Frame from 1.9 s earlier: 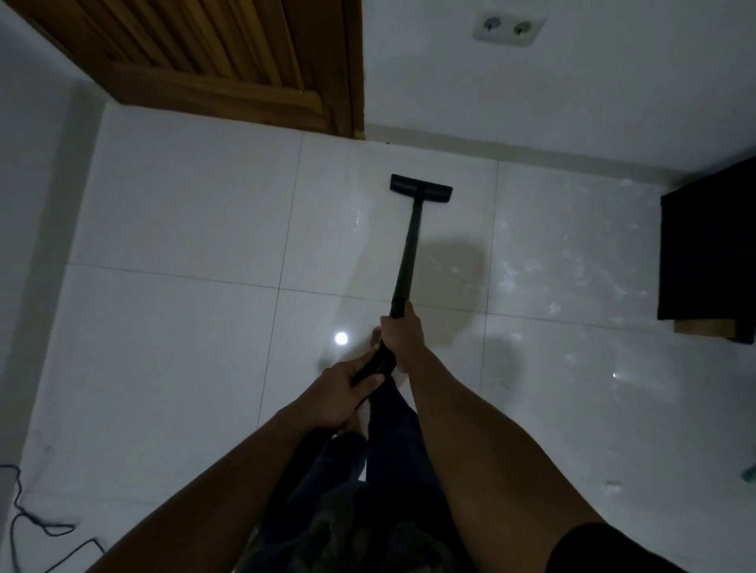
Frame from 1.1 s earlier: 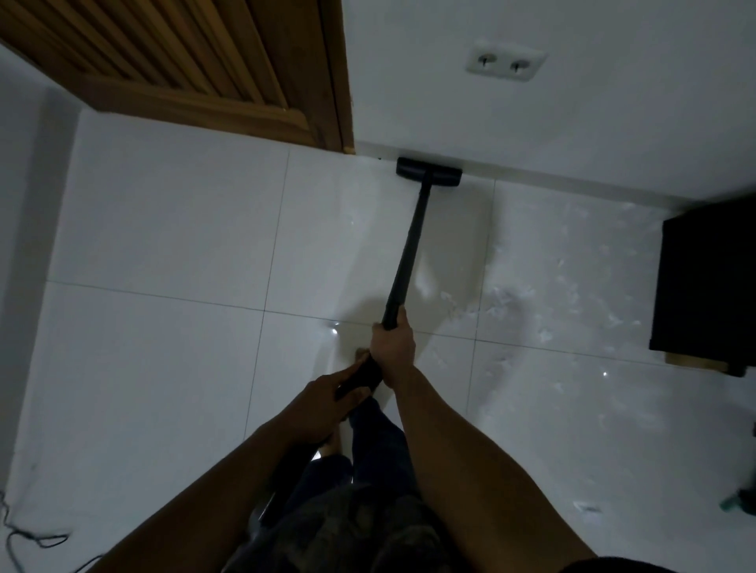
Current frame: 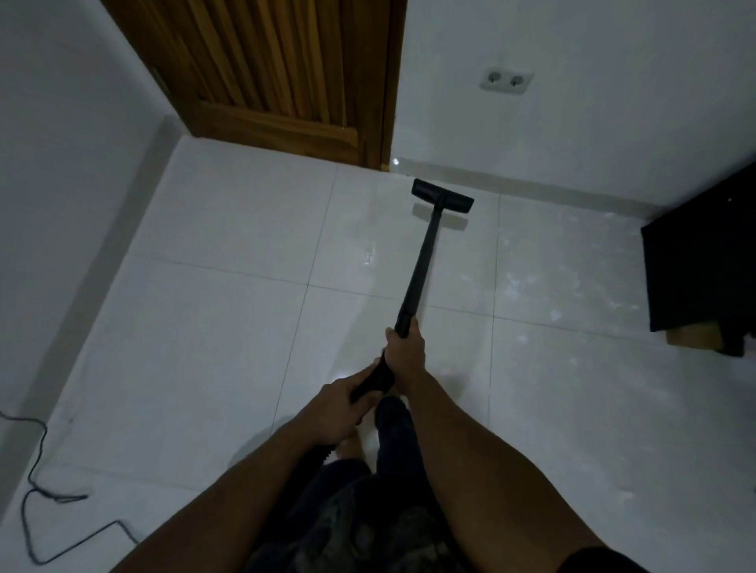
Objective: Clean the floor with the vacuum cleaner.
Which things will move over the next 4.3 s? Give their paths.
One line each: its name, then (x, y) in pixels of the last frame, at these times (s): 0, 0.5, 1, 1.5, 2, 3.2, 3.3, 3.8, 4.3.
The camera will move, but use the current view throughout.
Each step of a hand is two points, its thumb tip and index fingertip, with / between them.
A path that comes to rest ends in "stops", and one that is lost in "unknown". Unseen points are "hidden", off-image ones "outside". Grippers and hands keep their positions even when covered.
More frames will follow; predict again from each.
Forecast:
black vacuum wand with floor nozzle and hose: (421, 272) (447, 474) outside outside outside outside outside (509, 426) (503, 308)
red canister vacuum body: hidden outside outside outside outside (269, 513) stops
left hand: (380, 386)/(384, 352) outside outside outside outside outside outside (514, 557)/(501, 545) (512, 392)/(503, 372)
right hand: (390, 330)/(404, 316) (409, 522)/(425, 488) outside outside outside outside outside (486, 468)/(489, 453) (481, 352)/(483, 345)

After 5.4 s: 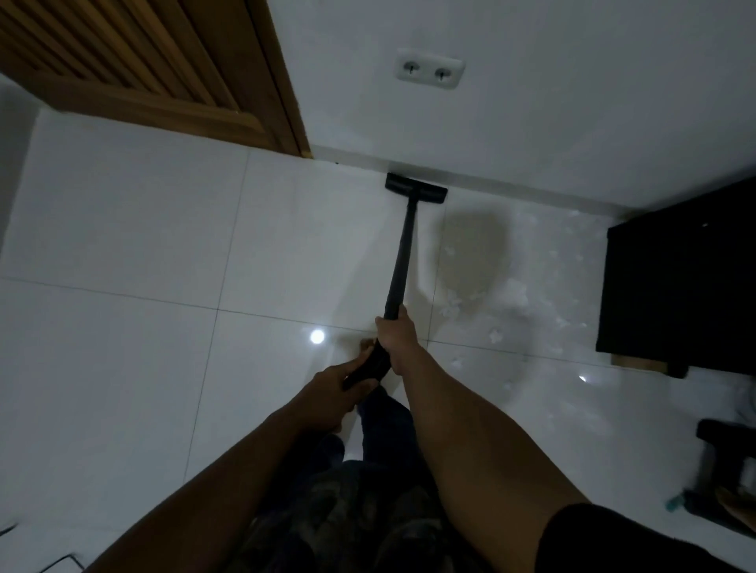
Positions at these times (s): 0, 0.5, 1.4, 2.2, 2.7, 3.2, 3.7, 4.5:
black vacuum wand with floor nozzle and hose: (402, 263) (391, 293) outside outside outside outside outside outside
red canister vacuum body: (189, 547) (189, 547) (189, 547) outside outside (238, 529) stops
left hand: (373, 376)/(372, 346) (369, 406)/(365, 370) outside outside outside outside outside outside
right hand: (380, 317)/(396, 304) (368, 343)/(388, 323) outside outside outside outside outside outside

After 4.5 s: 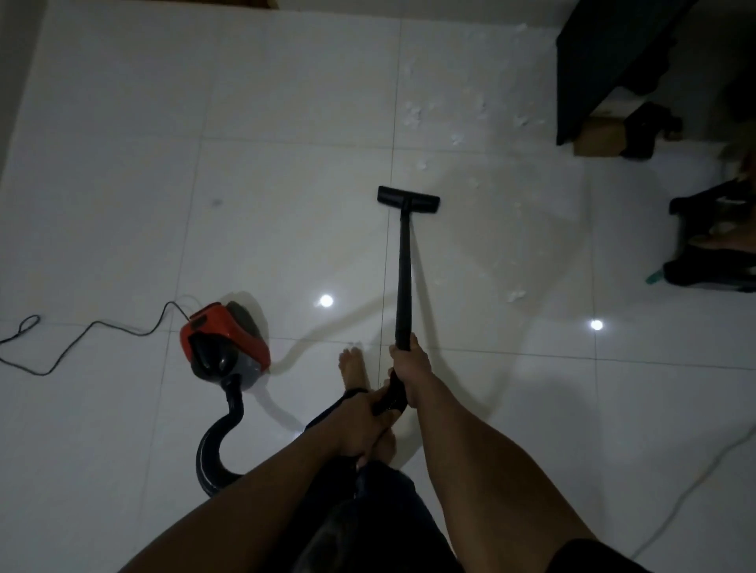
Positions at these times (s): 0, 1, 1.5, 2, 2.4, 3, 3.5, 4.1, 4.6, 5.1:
black vacuum wand with floor nozzle and hose: (404, 289) (409, 58) outside outside outside outside (381, 59) (437, 277) (455, 526) outside
red canister vacuum body: (224, 345) (224, 345) (224, 345) (224, 345) (224, 345) (224, 345) (224, 345) (250, 337) (249, 516) outside
left hand: (397, 404)/(400, 394) (410, 114)/(409, 116) (395, 23)/(396, 21) outside outside (353, 20)/(354, 3) (352, 151)/(354, 129) (413, 412)/(417, 374) outside outside
right hand: (392, 346)/(405, 330) (399, 121)/(417, 116) (393, 47)/(412, 49) outside outside (363, 19)/(386, 20) (363, 131)/(387, 124) (411, 334)/(425, 314) (426, 552)/(444, 512) outside

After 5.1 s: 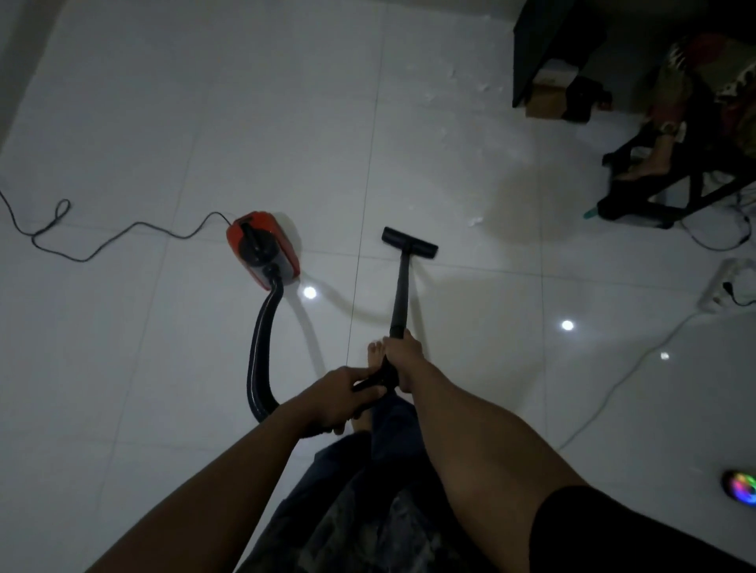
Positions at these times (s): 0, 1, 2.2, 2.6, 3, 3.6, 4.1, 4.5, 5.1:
black vacuum wand with floor nozzle and hose: (400, 301) (454, 198) (451, 17) outside outside outside outside outside outside
left hand: (386, 383)/(391, 366) (449, 252)/(445, 244) (449, 31)/(446, 47) outside outside outside outside outside outside
right hand: (385, 340)/(395, 329) (436, 243)/(449, 236) (438, 62)/(446, 69) (435, 1)/(445, 7) outside outside outside outside outside

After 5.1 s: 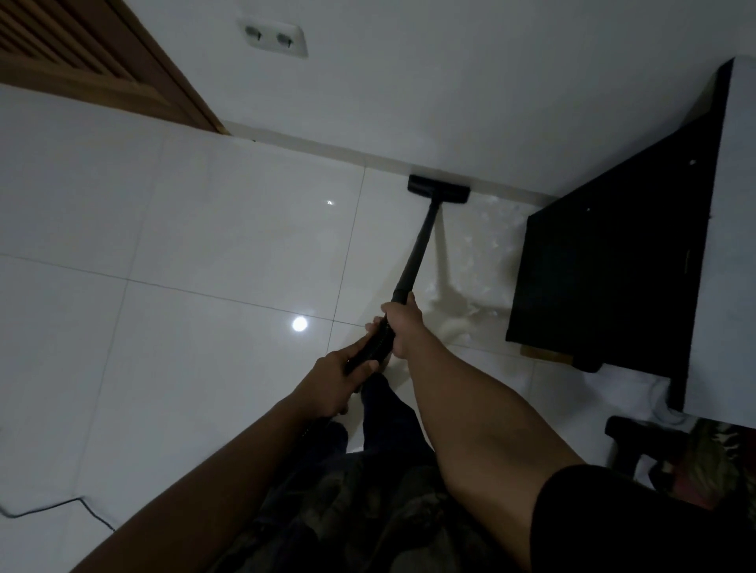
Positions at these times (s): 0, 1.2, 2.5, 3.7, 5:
black vacuum wand with floor nozzle and hose: (413, 262) outside outside outside outside
red canister vacuum body: outside outside outside (231, 522) (231, 522)
left hand: (377, 358)/(378, 327) outside outside outside outside
right hand: (384, 311)/(401, 294) outside outside outside outside/(491, 565)

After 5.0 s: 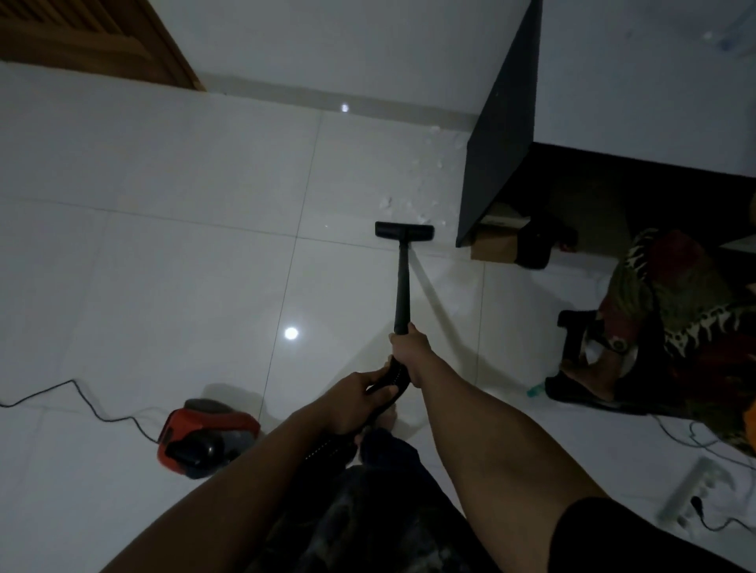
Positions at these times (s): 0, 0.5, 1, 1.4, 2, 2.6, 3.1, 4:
black vacuum wand with floor nozzle and hose: (403, 295) (387, 199) (391, 113) (400, 77) (412, 70) (422, 72) (418, 64) (425, 79)
left hand: (396, 384)/(396, 363) (368, 259)/(368, 249) (369, 165)/(371, 157) (377, 122)/(379, 112) (379, 116)/(381, 99) (391, 111)/(394, 94) (382, 105)/(387, 81) (398, 117)/(398, 111)
right hand: (392, 334)/(405, 321) (375, 237)/(389, 233) (378, 157)/(394, 154) (385, 120)/(401, 122) (393, 117)/(408, 122) (402, 114)/(419, 117) (396, 114)/(414, 118) (408, 121)/(422, 123)

